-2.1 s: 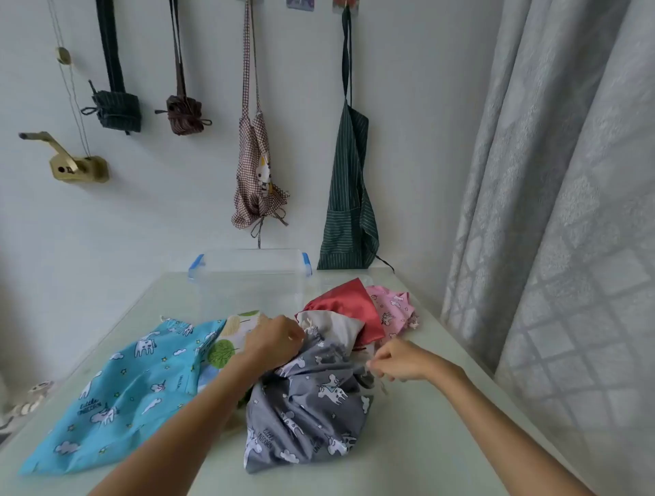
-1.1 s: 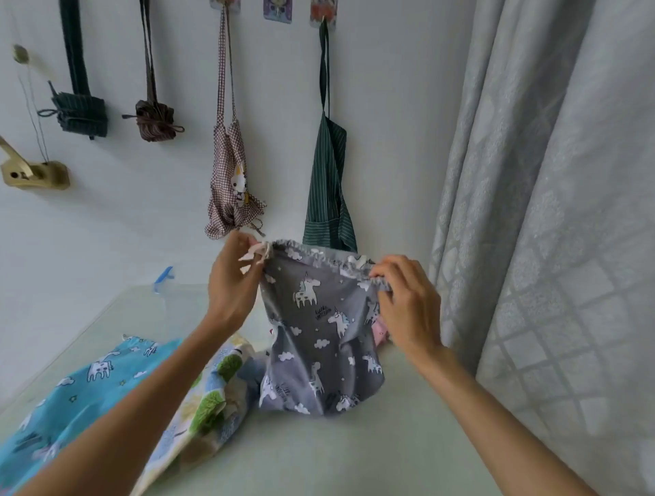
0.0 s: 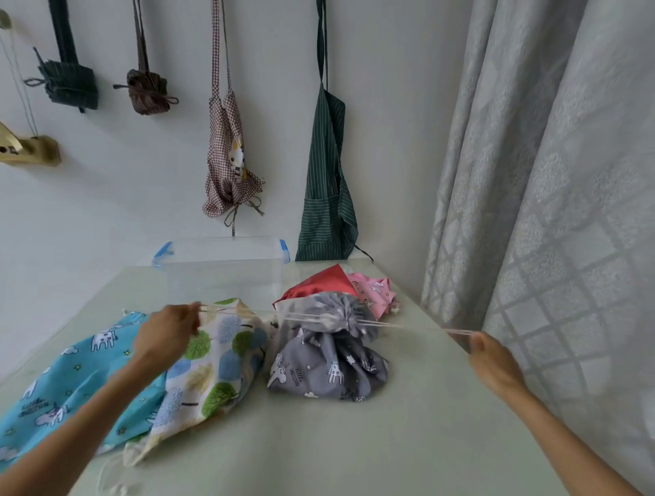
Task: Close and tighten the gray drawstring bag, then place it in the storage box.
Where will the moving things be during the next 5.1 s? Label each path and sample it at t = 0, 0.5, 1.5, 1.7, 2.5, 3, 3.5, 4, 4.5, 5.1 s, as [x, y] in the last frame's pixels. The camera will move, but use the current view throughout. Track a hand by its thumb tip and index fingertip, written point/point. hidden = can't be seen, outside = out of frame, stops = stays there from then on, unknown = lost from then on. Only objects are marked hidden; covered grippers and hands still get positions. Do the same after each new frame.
gray unicorn drawstring bag: [329, 353] [327, 353] [323, 346] [325, 339] [322, 341] [326, 339] [326, 343] [325, 345] [325, 338] [323, 329]
left hand: [200, 299]/[197, 334] [271, 341]/[273, 355] [293, 293]/[301, 292] [302, 278]/[299, 289] [301, 283]/[313, 295] [359, 321]/[345, 331] [348, 309]/[360, 324] [330, 289]/[343, 305] [309, 256]/[314, 270] [309, 274]/[315, 291]
right hand: [473, 335]/[464, 349] [396, 358]/[396, 343] [322, 319]/[328, 324] [325, 294]/[327, 302] [327, 309]/[333, 325] [345, 265]/[366, 285] [340, 281]/[341, 294] [336, 271]/[328, 280] [366, 250]/[369, 246] [353, 265]/[352, 259]

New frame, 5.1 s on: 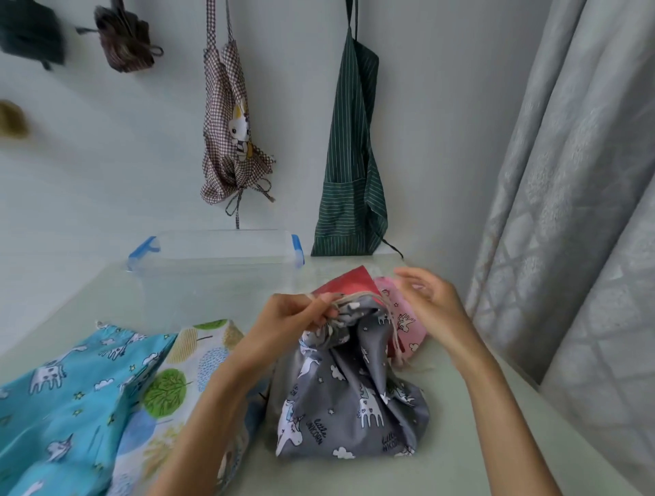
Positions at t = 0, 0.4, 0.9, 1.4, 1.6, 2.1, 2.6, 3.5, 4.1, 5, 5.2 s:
gray unicorn drawstring bag: [351, 387] [346, 391] [346, 388] [349, 393] [350, 392] [348, 393] [346, 391] [348, 393] [346, 387] [349, 396] [348, 400]
left hand: [331, 294]/[339, 318] [326, 299]/[330, 323] [325, 315]/[329, 312] [324, 306]/[326, 296] [333, 299]/[330, 290] [336, 292]/[339, 303] [324, 286]/[328, 317] [327, 289]/[318, 325] [288, 272]/[302, 285] [364, 347]/[352, 364] [374, 347]/[379, 377]
right hand: [394, 279]/[391, 270] [341, 302]/[343, 297] [337, 312]/[337, 308] [333, 322]/[330, 320] [335, 310]/[329, 305] [338, 294]/[337, 301] [366, 287]/[364, 295] [333, 328]/[333, 327] [358, 308]/[358, 314] [361, 280]/[382, 318] [336, 280]/[316, 285]

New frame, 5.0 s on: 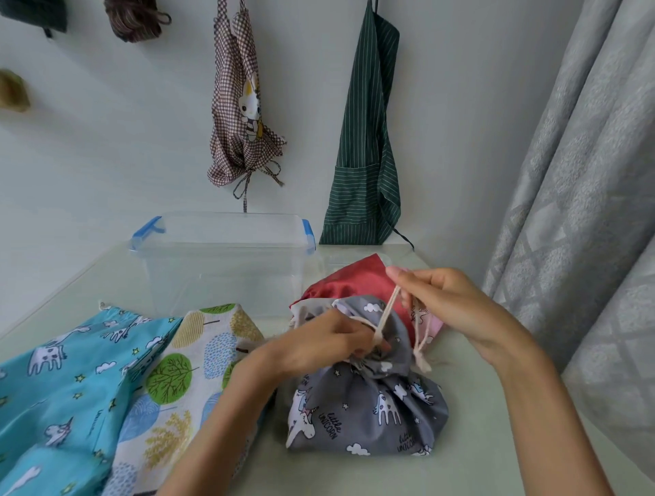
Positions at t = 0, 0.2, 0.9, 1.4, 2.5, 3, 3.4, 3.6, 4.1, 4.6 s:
gray unicorn drawstring bag: [366, 391] [367, 395] [366, 391] [366, 385] [366, 391] [365, 388] [362, 375] [363, 377] [365, 386] [370, 416]
left hand: [382, 339]/[368, 356] [394, 339]/[399, 371] [365, 295]/[375, 324] [354, 291]/[362, 315] [343, 296]/[340, 289] [349, 278]/[344, 273] [324, 259]/[319, 275] [334, 273]/[331, 288] [338, 281]/[301, 300] [368, 398]/[359, 335]
right hand: [384, 266]/[406, 308] [357, 265]/[333, 271] [387, 254]/[384, 275] [375, 301]/[371, 281] [347, 306]/[344, 308] [352, 280]/[343, 278] [378, 267]/[385, 267] [381, 254]/[371, 270] [368, 317]/[370, 294] [397, 461]/[387, 355]

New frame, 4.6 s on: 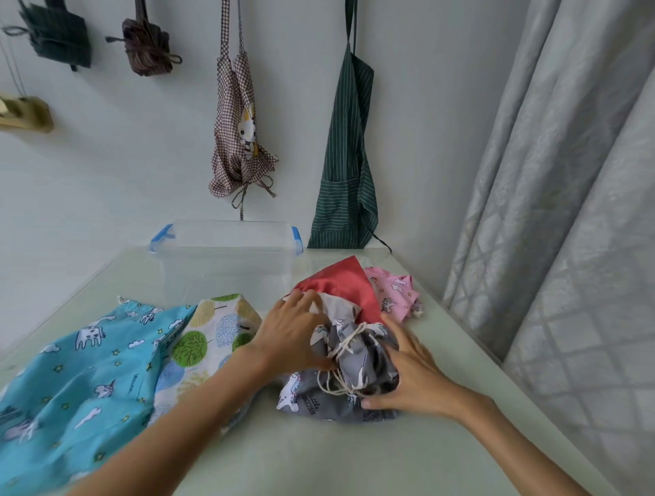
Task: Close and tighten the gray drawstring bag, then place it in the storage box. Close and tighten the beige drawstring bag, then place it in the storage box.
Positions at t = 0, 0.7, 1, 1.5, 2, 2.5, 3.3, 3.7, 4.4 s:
gray unicorn drawstring bag: [343, 376] [319, 277] [259, 200] [246, 269] stops
beige drawstring bag: [338, 308] [338, 308] [338, 308] [338, 308] [313, 340] [310, 338] [307, 346] [303, 342] [313, 343]
tree-patterned drawstring bag: [207, 353] [207, 353] [207, 353] [207, 353] [200, 389] [234, 332] [216, 338] stops
left hand: [340, 361]/[335, 317] [297, 269]/[298, 259] [241, 183]/[245, 167] [246, 241]/[235, 259] [246, 375]/[246, 311] [244, 331]/[257, 290] [264, 338]/[280, 359] [251, 357]/[258, 375] [274, 356]/[271, 334]
right hand: [360, 404]/[357, 332] [354, 293]/[341, 247] [284, 209]/[279, 181] [275, 241]/[282, 261] [320, 350]/[316, 332] [333, 369]/[341, 354] [324, 393]/[335, 389] [365, 370]/[365, 377] [388, 365]/[388, 348]

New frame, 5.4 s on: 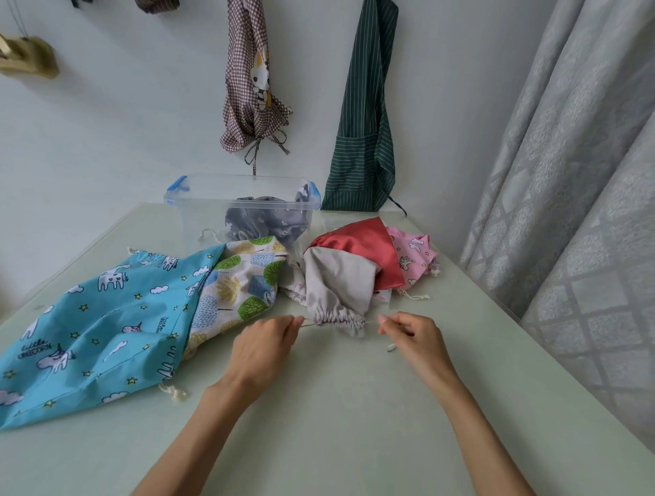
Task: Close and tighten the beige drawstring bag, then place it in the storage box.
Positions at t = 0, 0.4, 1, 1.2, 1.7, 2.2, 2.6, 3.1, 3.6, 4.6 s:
beige drawstring bag: [339, 287] [340, 288] [339, 287] [339, 277] [329, 264] [337, 276] [340, 271] stops
left hand: [302, 314]/[282, 340] [295, 323]/[286, 316] [312, 299]/[319, 320] [310, 262]/[321, 272] [296, 218]/[309, 217] [324, 245]/[332, 254] [359, 292]/[336, 305] [352, 270]/[323, 296] [335, 259]/[342, 281] [336, 257]/[341, 273]
right hand: [381, 316]/[381, 335] [390, 321]/[394, 333] [356, 332]/[366, 340] [349, 295]/[355, 308] [348, 246]/[343, 256] [333, 290]/[338, 307] [356, 217]/[369, 246] [343, 244]/[341, 274] [393, 232]/[398, 234] [359, 262]/[359, 261]

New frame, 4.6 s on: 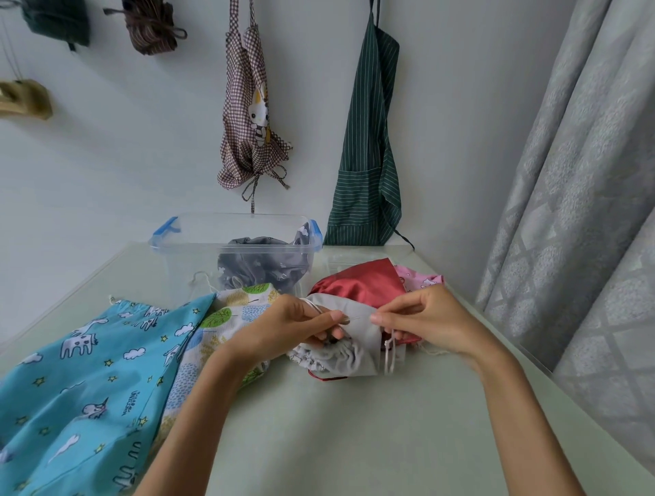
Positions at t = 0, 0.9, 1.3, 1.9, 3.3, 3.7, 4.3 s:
beige drawstring bag: [346, 335] [341, 332] [343, 338] [344, 310] [344, 345] [344, 344] [337, 329]
left hand: [341, 317]/[348, 335] [330, 295]/[330, 289] [339, 299]/[338, 289] [305, 263]/[311, 294] [336, 324]/[340, 317] [344, 333]/[314, 353] [314, 279]/[335, 287]
right hand: [369, 322]/[369, 320] [338, 312]/[334, 313] [354, 290]/[352, 305] [425, 264]/[428, 286] [346, 347]/[377, 361] [344, 363]/[356, 369] [344, 315]/[351, 339]

